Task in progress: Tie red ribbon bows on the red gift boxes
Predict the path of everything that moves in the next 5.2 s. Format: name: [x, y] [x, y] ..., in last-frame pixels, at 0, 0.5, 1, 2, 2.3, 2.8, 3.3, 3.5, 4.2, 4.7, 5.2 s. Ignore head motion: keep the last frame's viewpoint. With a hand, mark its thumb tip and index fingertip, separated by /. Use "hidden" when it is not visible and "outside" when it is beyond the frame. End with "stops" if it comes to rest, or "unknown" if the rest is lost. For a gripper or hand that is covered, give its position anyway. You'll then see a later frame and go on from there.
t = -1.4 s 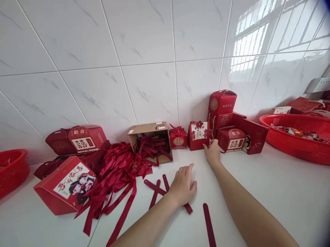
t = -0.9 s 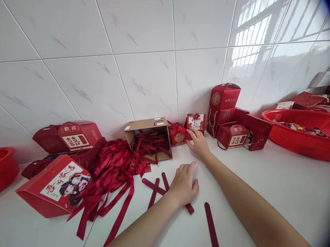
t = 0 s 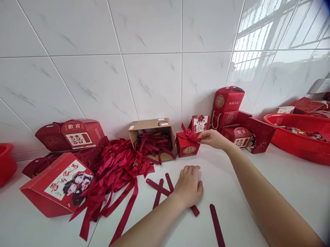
small red gift box with white floral panel: [201, 124] [199, 125] [180, 126] stops
small red gift box with ribbon bow: [188, 143] [197, 149] [193, 149] [181, 142] [182, 143] [185, 147] stops
long maroon strap: [217, 225] [217, 225] [217, 225] [217, 225] [217, 225] [217, 225] outside [166, 238] [146, 246] outside outside
folded maroon strap: [195, 210] [195, 210] [195, 210] [195, 210] [195, 210] [195, 210] [195, 210] [195, 210] [186, 211] [182, 233] outside
left hand: [199, 182]/[202, 169] [200, 182]/[201, 168] [200, 180]/[198, 162] [196, 177]/[192, 160] [198, 181]/[204, 172] [220, 203]/[214, 193] outside outside outside outside/[142, 246] outside
right hand: [198, 140]/[197, 141] [206, 125]/[203, 123] [196, 139]/[196, 137] [186, 151]/[190, 134] [184, 150]/[185, 134] [190, 148]/[196, 132] [214, 171]/[214, 168] [212, 201]/[210, 202] [182, 213]/[183, 210] [179, 222]/[183, 222] outside

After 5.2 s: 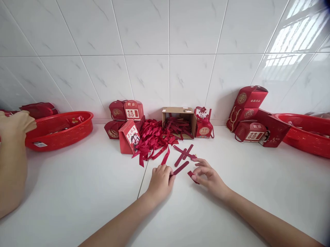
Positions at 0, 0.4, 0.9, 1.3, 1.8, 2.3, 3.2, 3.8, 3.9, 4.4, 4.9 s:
long maroon strap: [180, 169] [176, 184] [174, 190] [169, 200] [178, 195] [191, 173] stops
folded maroon strap: [193, 177] [185, 196] [177, 198] [179, 203] [182, 202] [189, 175] stops
maroon strap with gold fastener: [180, 158] [180, 158] [180, 158] [180, 158] [180, 158] [180, 158] [179, 160] [188, 137] [191, 158] [204, 157] [196, 146]
left hand: [172, 175]/[173, 177] [170, 187]/[176, 187] [171, 178]/[175, 167] [166, 171]/[169, 168] [170, 173]/[173, 172] [170, 171]/[171, 160] [169, 170]/[168, 159] [191, 128]/[192, 124] [197, 132]/[200, 128] [204, 143]/[205, 145] [194, 137]/[188, 127]
right hand: [193, 176]/[194, 178] [188, 196]/[186, 196] [182, 199]/[179, 202] [185, 200]/[180, 204] [190, 203]/[186, 205] [203, 157]/[198, 153] [186, 150]/[185, 150] [197, 127]/[196, 124] [200, 131]/[200, 124] [202, 156]/[211, 132] [199, 150]/[196, 137]

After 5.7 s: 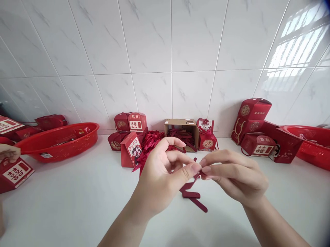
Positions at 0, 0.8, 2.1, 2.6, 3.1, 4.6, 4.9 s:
red gift box with cartoon wedding couple: [131, 150] [132, 146] [199, 160] [203, 161] [218, 155] [192, 177] [195, 180]
maroon strap with gold fastener: [196, 177] hidden [214, 155] [218, 162] hidden hidden hidden
left hand: [201, 162]/[185, 148] [131, 140]/[109, 129] [193, 152]/[193, 152] [197, 155]/[199, 155] [201, 176]/[223, 176] [202, 172]/[214, 161] [205, 171]/[215, 172]
right hand: [210, 171]/[202, 175] [247, 202]/[240, 214] [207, 152]/[207, 151] [212, 149]/[225, 137] [229, 169]/[255, 155] [225, 173]/[215, 184] [222, 175]/[208, 185]

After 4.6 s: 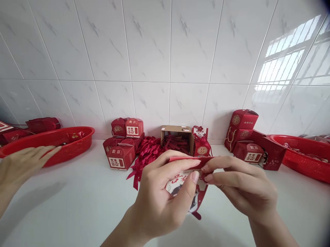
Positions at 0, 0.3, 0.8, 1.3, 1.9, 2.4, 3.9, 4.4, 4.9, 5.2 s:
red gift box with cartoon wedding couple: [187, 182] [189, 185] [190, 212] [191, 184] [198, 182] [203, 170] [202, 177] [203, 177] [204, 176] [203, 169]
maroon strap with gold fastener: [203, 180] [203, 188] [203, 173] [202, 191] [201, 173] hidden [188, 175] [193, 176] [194, 181] [195, 185]
left hand: [194, 174]/[205, 165] [198, 174]/[206, 175] [197, 168]/[199, 179] [187, 167]/[199, 166] [197, 179]/[189, 155] [175, 158]/[173, 164] [189, 171]/[201, 162] [187, 170]/[202, 162] [189, 173]/[208, 171] [188, 176]/[202, 171]
right hand: [215, 177]/[205, 184] [213, 178]/[200, 186] [207, 180]/[197, 184] [198, 168]/[196, 171] [200, 163]/[209, 156] [204, 157]/[217, 157] [199, 178]/[208, 176] [199, 177]/[206, 177] [199, 176]/[206, 179] [205, 175]/[213, 182]

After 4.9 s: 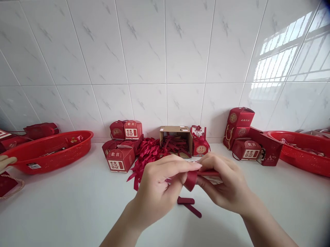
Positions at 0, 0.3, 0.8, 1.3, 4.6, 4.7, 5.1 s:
red gift box with cartoon wedding couple: [200, 174] [198, 167] [206, 164] [200, 172] [214, 137] stops
long maroon strap: [191, 208] [191, 208] [191, 208] [191, 208] [191, 208] [191, 208] [179, 198]
maroon strap with gold fastener: [191, 180] [191, 183] [194, 183] [188, 177] [214, 127] stops
left hand: [185, 171]/[203, 169] [184, 175]/[197, 169] [185, 174]/[199, 168] [179, 167]/[196, 167] unknown
right hand: [196, 175]/[202, 177] [201, 173]/[207, 179] [205, 174]/[213, 186] [197, 172]/[208, 181] [217, 144]/[220, 141] [218, 145]/[221, 141] [215, 163]/[214, 162]

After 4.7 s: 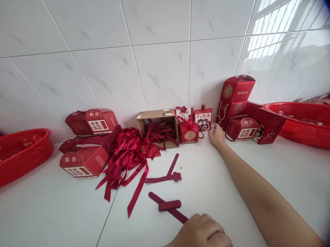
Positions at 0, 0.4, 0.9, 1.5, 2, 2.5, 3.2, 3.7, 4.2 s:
red double-happiness gift box: [84, 163] [84, 163] [84, 163] [84, 163] [84, 163] [84, 163] [84, 163] [76, 161] [151, 207]
long maroon strap: [169, 208] [160, 206] [148, 199] [170, 169] [162, 193] hidden hidden hidden hidden
folded maroon strap: [170, 205] [170, 205] [155, 200] [170, 169] [162, 193] hidden hidden hidden hidden
maroon strap with flower end: [163, 179] [163, 179] [163, 178] [172, 168] [162, 190] hidden hidden hidden hidden
plain maroon strap: [173, 165] [173, 165] [173, 164] [175, 166] [176, 189] hidden hidden hidden hidden
left hand: outside/[226, 246] outside [131, 217]/[151, 211] [166, 176]/[166, 175] [160, 196]/[161, 190] [154, 178]/[159, 166] [100, 182]/[90, 169] [75, 161]/[38, 148] outside/[124, 179]
right hand: [208, 128]/[212, 124] [205, 153]/[204, 151] [181, 186]/[170, 176] [184, 175]/[175, 165] [184, 168]/[180, 173] [182, 171]/[176, 171] [169, 171]/[160, 164] [168, 179]/[158, 173] [166, 168]/[166, 165]

